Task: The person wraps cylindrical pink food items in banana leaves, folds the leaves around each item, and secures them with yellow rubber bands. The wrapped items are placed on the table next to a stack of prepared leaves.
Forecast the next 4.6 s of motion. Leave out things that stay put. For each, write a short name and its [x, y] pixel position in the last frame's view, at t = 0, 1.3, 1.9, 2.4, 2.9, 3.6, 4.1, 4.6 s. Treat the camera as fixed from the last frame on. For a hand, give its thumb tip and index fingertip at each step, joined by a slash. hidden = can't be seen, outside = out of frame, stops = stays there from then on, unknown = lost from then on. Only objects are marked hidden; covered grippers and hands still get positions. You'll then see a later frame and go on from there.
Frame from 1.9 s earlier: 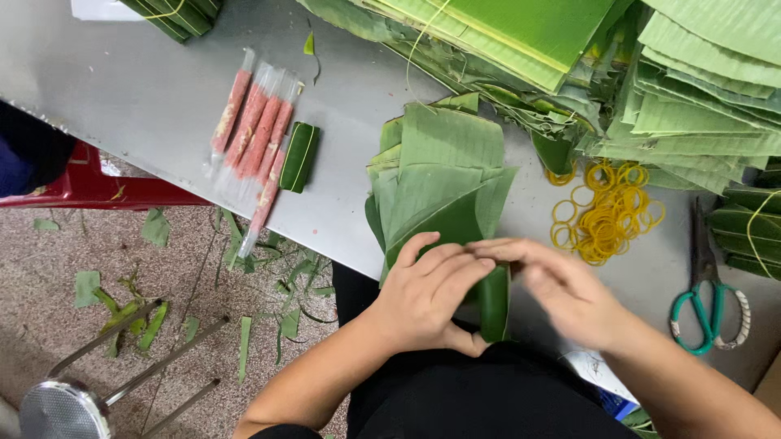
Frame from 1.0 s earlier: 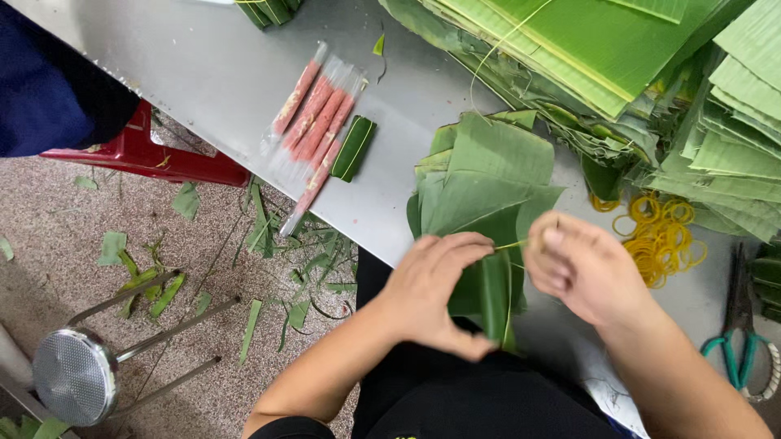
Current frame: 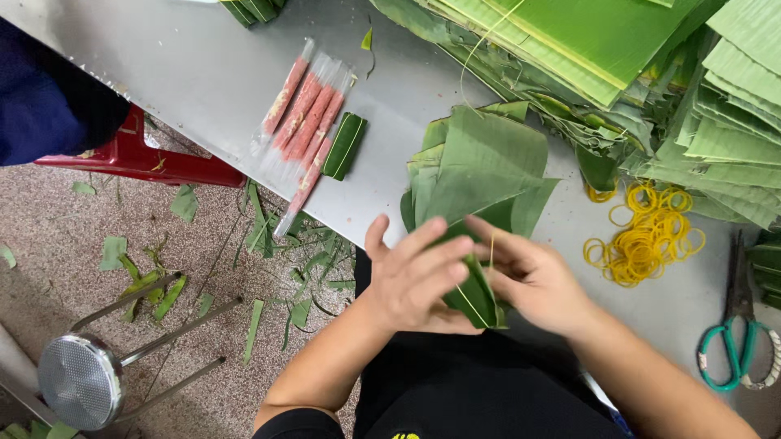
banana leaf parcel: [473, 293] [367, 176] stops
banana leaf wrap: hidden hidden hidden hidden hidden [456, 217] [423, 188] [551, 184]
dark green banana leaf piece: [482, 222] [473, 239] [480, 227] [481, 222] [471, 215] hidden hidden hidden
pale green banana leaf piece: hidden hidden hidden hidden hidden [530, 187] [630, 239] [600, 165]
yellow rubber band: [478, 287] [369, 175] stops
left hand: [490, 326]/[461, 259] [384, 229]/[388, 193] [430, 242]/[451, 234] [457, 232]/[464, 216] [429, 211]/[452, 202] [455, 234]/[466, 233] [410, 191]/[430, 185] [478, 261]/[461, 273]
right hand: [490, 276]/[473, 225] [480, 292]/[471, 267] [509, 277]/[488, 260] [706, 76]/[736, 32] [623, 17]/[622, 14] [493, 257]/[475, 233] [545, 311]/[534, 311] [535, 198]/[531, 182]

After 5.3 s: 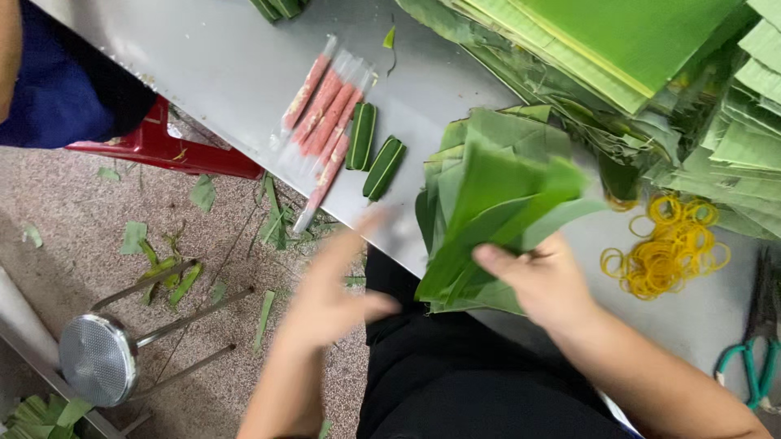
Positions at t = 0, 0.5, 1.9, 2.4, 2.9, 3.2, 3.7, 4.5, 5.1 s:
banana leaf wrap: [494, 219] [486, 265] [493, 233] [493, 233] [494, 232] [501, 234] [501, 229] [489, 228] [489, 254]
pink sausage in plastic sleeve: [325, 182] [325, 182] [337, 161] [445, 255] [489, 253] [499, 251] [486, 242] [467, 228] hidden
pale green banana leaf piece: [537, 222] [478, 308] [498, 226] [498, 223] [496, 226] [506, 225] hidden hidden hidden
left hand: [393, 293]/[372, 223] [437, 230]/[489, 237] [345, 179]/[329, 162] [440, 259]/[437, 235] [450, 246]/[450, 253] [472, 256]/[465, 245] [490, 241]/[489, 224] [478, 310]/[481, 284] [479, 254]/[479, 235]
right hand: [491, 246]/[488, 225] [484, 354]/[471, 296] [482, 279]/[472, 251] [493, 275]/[481, 241] [529, 260]/[537, 277] [517, 258]/[531, 251] [513, 246]/[514, 232] [517, 254]/[507, 228] [502, 273]/[502, 249]

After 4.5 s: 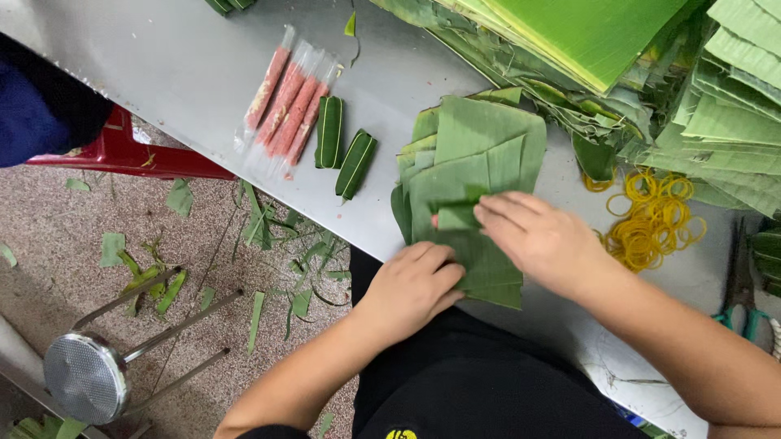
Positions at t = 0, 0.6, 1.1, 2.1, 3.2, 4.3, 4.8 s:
banana leaf wrap: [464, 217] [465, 244] [466, 229] [460, 250] [478, 268] [493, 276] [510, 299]
left hand: [459, 301]/[459, 275] [455, 245]/[453, 226] [457, 235]/[456, 217] [457, 265]/[457, 221] [477, 320]/[463, 212] [476, 323]/[489, 235] [507, 335]/[496, 246]
right hand: [493, 242]/[481, 216] [479, 262]/[477, 238] [477, 249]/[472, 225] [481, 256]/[476, 197] [477, 316]/[466, 236] [504, 250]/[494, 234] [509, 261]/[496, 248]

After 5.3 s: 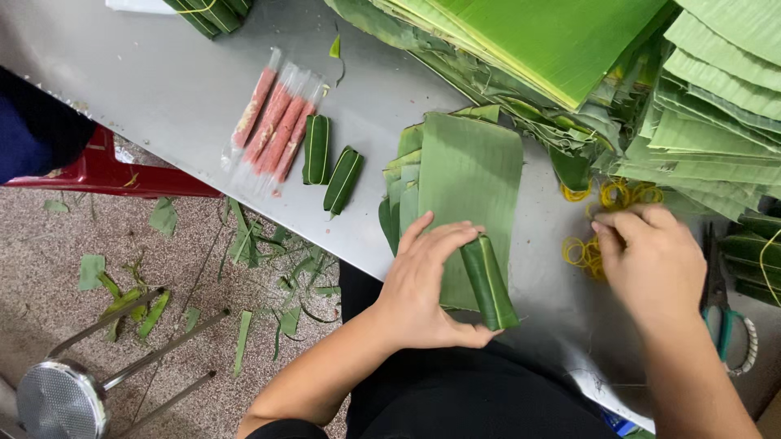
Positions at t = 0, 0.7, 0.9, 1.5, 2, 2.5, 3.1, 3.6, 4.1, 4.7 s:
banana leaf wrap: [488, 283] [460, 268] [438, 251] [433, 277] [459, 250] [428, 280] [335, 164] stops
large glossy banana leaf: [555, 39] [555, 39] [555, 39] [555, 39] [555, 39] [555, 39] [563, 28] [520, 105] [403, 147] [401, 160]
yellow rubber band: [594, 215] [471, 257] [445, 287] [477, 234] [447, 248] [442, 277] [338, 164] [332, 167] stops
left hand: [493, 329]/[472, 231] [461, 311]/[442, 219] [446, 292]/[426, 199] [461, 301]/[386, 237] [469, 298]/[440, 200] [420, 327]/[431, 220] [349, 221]/[344, 175] [373, 193]/[411, 150] [412, 223]/[398, 186] [367, 203]/[362, 175]
right hand: [595, 221]/[602, 217] [494, 283]/[484, 283] [472, 314]/[468, 312] [505, 250]/[468, 218] [482, 295]/[464, 248] [479, 225]/[471, 230] [503, 12]/[515, 4] [618, 117]/[612, 100] [511, 189]/[504, 152] [486, 224]/[479, 199]

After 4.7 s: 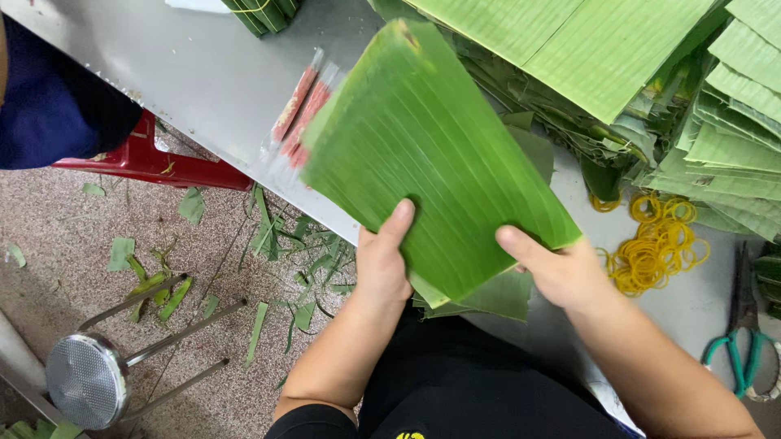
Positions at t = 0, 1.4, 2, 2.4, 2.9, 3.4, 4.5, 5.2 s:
pink sausage in plastic sleeve: [301, 154] [301, 154] [301, 154] [301, 154] [301, 154] [329, 120] [298, 220] [494, 257]
large glossy banana leaf: [433, 165] [265, 192] [464, 251] [466, 265] [485, 300] [493, 241] stops
left hand: [395, 205]/[391, 177] [252, 192]/[265, 164] [445, 267]/[455, 241] [438, 227]/[464, 230] [481, 303]/[472, 291] [331, 147]/[321, 134] [309, 247]/[303, 223] [450, 251]/[457, 248]
right hand: [511, 234]/[505, 208] [746, 174]/[740, 194] [474, 233]/[472, 196] [477, 342]/[455, 286] [494, 258]/[515, 259] [481, 273]/[460, 248] [466, 288]/[462, 255] [523, 272]/[516, 278]

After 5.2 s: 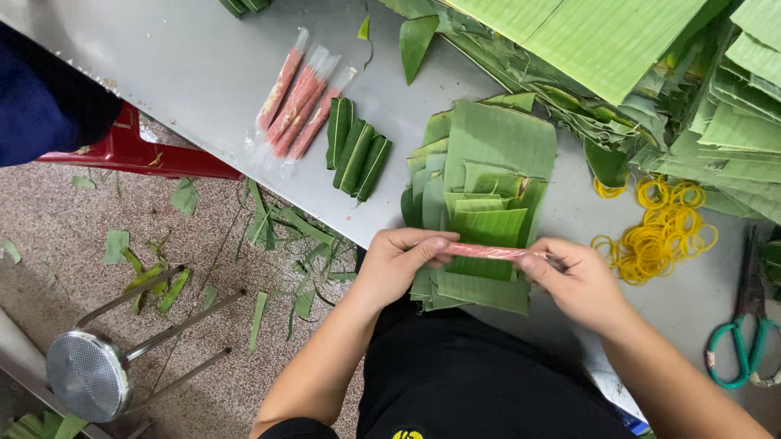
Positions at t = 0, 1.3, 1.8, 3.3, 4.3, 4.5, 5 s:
large glossy banana leaf: [488, 232] [491, 223] [487, 229] [476, 234] [494, 214] [492, 193] [495, 151]
pale rectangular banana leaf sheet: [500, 159] [500, 159] [500, 159] [488, 176] [501, 161] [502, 147] [499, 127]
left hand: [444, 243]/[452, 238] [472, 251]/[464, 229] [471, 304]/[471, 297] [481, 238]/[490, 190] [478, 230]/[488, 209] [484, 206]/[486, 181] [486, 172]/[487, 134]
right hand: [521, 261]/[514, 267] [495, 250]/[500, 224] [500, 257]/[489, 230] [482, 263]/[480, 242] [501, 234]/[503, 206] [502, 212]/[503, 188] [512, 175]/[510, 143]

